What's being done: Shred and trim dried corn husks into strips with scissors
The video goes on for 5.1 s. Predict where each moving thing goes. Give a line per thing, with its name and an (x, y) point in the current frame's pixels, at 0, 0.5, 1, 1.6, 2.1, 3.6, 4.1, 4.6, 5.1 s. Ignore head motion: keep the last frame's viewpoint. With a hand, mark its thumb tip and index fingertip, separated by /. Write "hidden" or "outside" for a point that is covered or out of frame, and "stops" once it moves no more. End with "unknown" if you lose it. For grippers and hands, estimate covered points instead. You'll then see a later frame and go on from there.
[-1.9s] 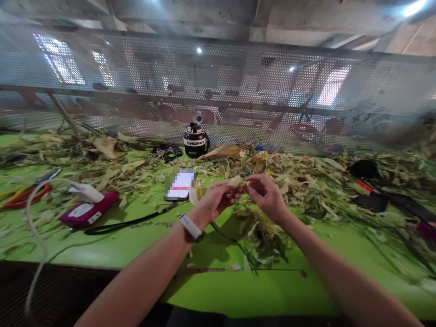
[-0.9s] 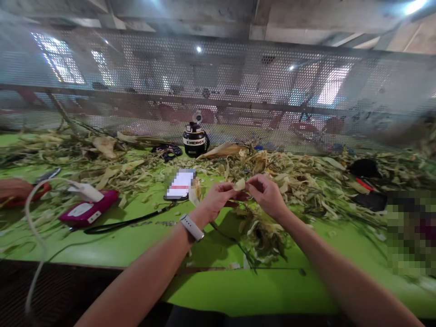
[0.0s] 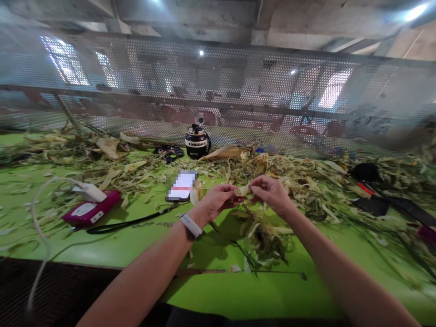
small pale corn husk strip: (243, 191) (242, 191) (247, 191) (236, 182) (237, 184) (239, 185) (236, 184) (239, 185) (240, 186)
left hand: (245, 193)/(241, 193) (244, 197)/(242, 195) (247, 204)/(244, 200) (237, 189)/(237, 186) (239, 190)/(241, 190) (243, 190)/(241, 190) (239, 189)/(237, 189) (244, 190)/(242, 190) (244, 191)/(243, 192)
right hand: (250, 190)/(249, 187) (247, 193)/(241, 183) (251, 183)/(250, 183) (248, 192)/(244, 189) (247, 188)/(246, 189) (246, 190)/(245, 198) (245, 191)/(243, 190) (248, 186)/(249, 184) (247, 189)/(248, 183)

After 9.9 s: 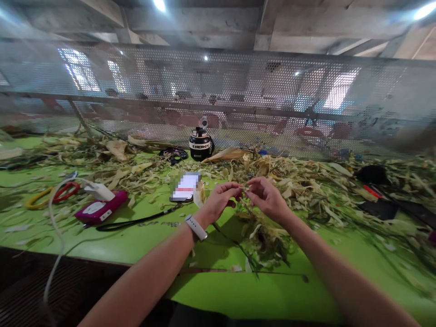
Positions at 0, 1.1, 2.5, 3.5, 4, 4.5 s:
small pale corn husk strip: (244, 189) (248, 189) (236, 183) hidden hidden hidden
black scissors: hidden hidden (270, 189) (254, 197) (253, 197) (259, 191)
left hand: (244, 191)/(245, 190) (249, 194)/(249, 192) (239, 184)/(238, 183) (235, 179)/(231, 181) stops
right hand: (247, 193)/(247, 187) (249, 187)/(251, 183) (272, 194)/(275, 198) (246, 203)/(254, 201) (244, 201)/(255, 201) (250, 193)/(260, 194)

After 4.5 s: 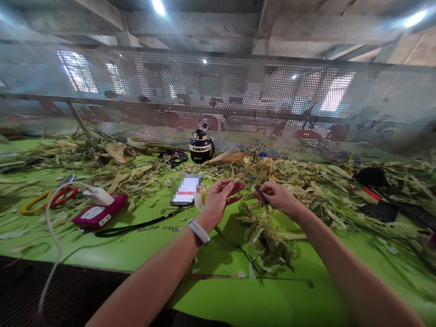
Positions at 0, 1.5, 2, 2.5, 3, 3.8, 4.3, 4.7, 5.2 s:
small pale corn husk strip: hidden (249, 194) (274, 179) hidden hidden (286, 191) (278, 203) (272, 207) (251, 187)
black scissors: (261, 194) hidden (275, 198) stops
clump of shredded corn husks: (271, 245) (271, 245) (271, 245) (272, 245) (293, 212) (309, 194) stops
left hand: (236, 183)/(233, 184) (251, 194)/(249, 197) (239, 189)/(237, 190) (233, 181)/(230, 180) (227, 174)/(226, 175) (238, 175)/(237, 174) (254, 189)/(257, 188) (257, 185)/(259, 183) (259, 185)/(260, 185)
right hand: (252, 196)/(261, 197) (248, 197)/(253, 205) (274, 175)/(273, 183) (260, 222)/(264, 231) (293, 193)/(291, 200) (284, 192)/(285, 203) (282, 201)/(283, 209) (276, 203)/(277, 210) (255, 193)/(250, 195)

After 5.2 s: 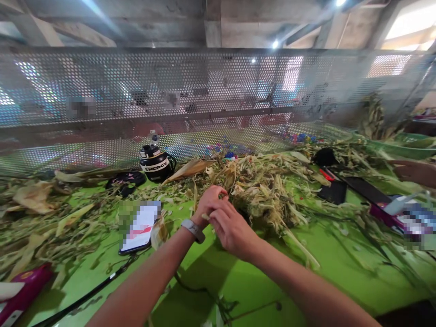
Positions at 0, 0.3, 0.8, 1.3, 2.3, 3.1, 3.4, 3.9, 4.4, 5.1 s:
small pale corn husk strip: (206, 216) (196, 233) (209, 214) (194, 238) hidden (195, 237) (193, 241) (203, 223) (213, 208) (221, 219)
left hand: (224, 197)/(226, 196) (222, 200)/(223, 200) (221, 204)/(221, 205) (219, 204)/(219, 205) (218, 208)/(219, 210) (221, 212)/(221, 214) (219, 213)/(218, 215) (221, 212)/(222, 213) (219, 217)/(219, 211) (212, 203)/(214, 201)
right hand: (210, 223)/(206, 226) (207, 231)/(203, 233) (209, 227)/(205, 230) (205, 236)/(200, 237) (195, 271)/(187, 274) (203, 248)/(196, 253) (199, 254)/(194, 258) (192, 276)/(186, 281) (219, 215)/(216, 219) (226, 221)/(226, 226)

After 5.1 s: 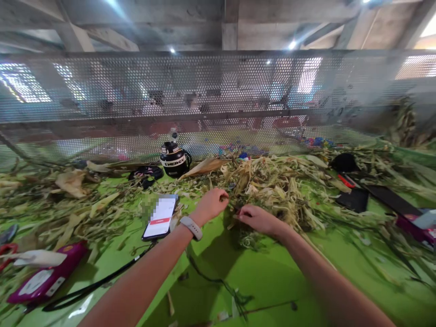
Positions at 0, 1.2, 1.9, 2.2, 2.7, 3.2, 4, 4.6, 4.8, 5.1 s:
small pale corn husk strip: (236, 216) hidden (248, 212) (262, 188) (269, 180) (254, 190) (244, 199) (243, 194) (245, 193) (251, 190)
broad pale corn husk piece: hidden hidden (223, 165) (215, 173) (213, 188) hidden hidden hidden hidden hidden
tangle of thin green strands: hidden hidden (246, 237) (246, 237) (246, 237) (246, 237) (237, 212) (238, 209) (237, 210) (236, 205)
left hand: (227, 200)/(229, 199) (255, 201)/(259, 197) (221, 170)/(223, 166) (216, 177)/(215, 172) (210, 193)/(214, 177) (226, 235)/(232, 220) (231, 211)/(230, 213) (233, 211)/(236, 214) (225, 205)/(227, 215) (212, 196)/(211, 200)
right hand: (240, 219)/(240, 224) (248, 229)/(247, 234) (253, 209)/(253, 217) (265, 189)/(266, 194) (270, 183)/(268, 187) (257, 192)/(256, 197) (244, 203)/(245, 206) (246, 196)/(247, 199) (247, 196)/(248, 199) (253, 191)/(255, 194)

